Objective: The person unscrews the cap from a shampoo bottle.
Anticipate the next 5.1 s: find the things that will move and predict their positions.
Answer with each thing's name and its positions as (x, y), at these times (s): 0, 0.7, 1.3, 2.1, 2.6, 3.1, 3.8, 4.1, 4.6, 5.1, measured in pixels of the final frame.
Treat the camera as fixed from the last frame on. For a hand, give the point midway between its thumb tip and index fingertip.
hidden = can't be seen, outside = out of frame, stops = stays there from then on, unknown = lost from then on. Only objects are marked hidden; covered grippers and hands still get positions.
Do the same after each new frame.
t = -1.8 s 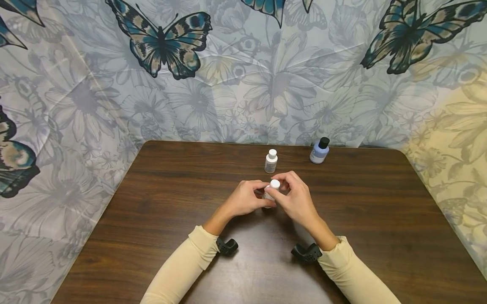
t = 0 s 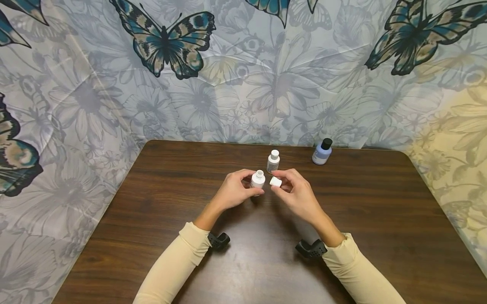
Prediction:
small white bottle: (257, 182) (237, 166) (229, 157) (225, 158) stops
white screw cap: (275, 182) (258, 181) (246, 173) (241, 168) stops
left hand: (269, 184) (248, 166) (239, 156) (234, 157) (234, 159) (233, 158) (229, 162) (230, 159) (241, 162) (263, 162)
right hand: (279, 182) (264, 182) (251, 174) (246, 169) (246, 170) (246, 170) (253, 181) (257, 185) (273, 189) (287, 180)

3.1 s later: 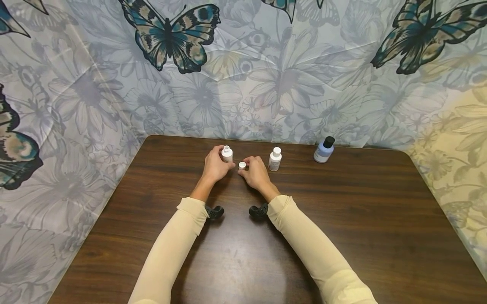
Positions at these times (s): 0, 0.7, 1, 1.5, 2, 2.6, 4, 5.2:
left hand: (235, 155) (231, 159) (232, 156) (244, 159) (266, 160) (279, 161) (284, 159) (286, 167)
right hand: (248, 167) (255, 179) (259, 183) (275, 187) (289, 178) (291, 159) (284, 151) (283, 155)

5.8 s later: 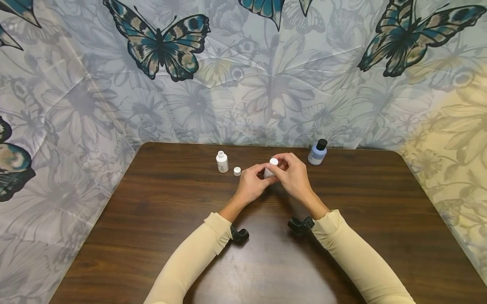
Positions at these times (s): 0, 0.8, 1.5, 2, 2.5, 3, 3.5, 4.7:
small white bottle with cap: (270, 170) (270, 172) (271, 178) stops
left hand: (283, 173) (283, 176) (284, 182) (284, 187) (285, 182) stops
right hand: (277, 163) (277, 165) (278, 170) (277, 173) (279, 169) stops

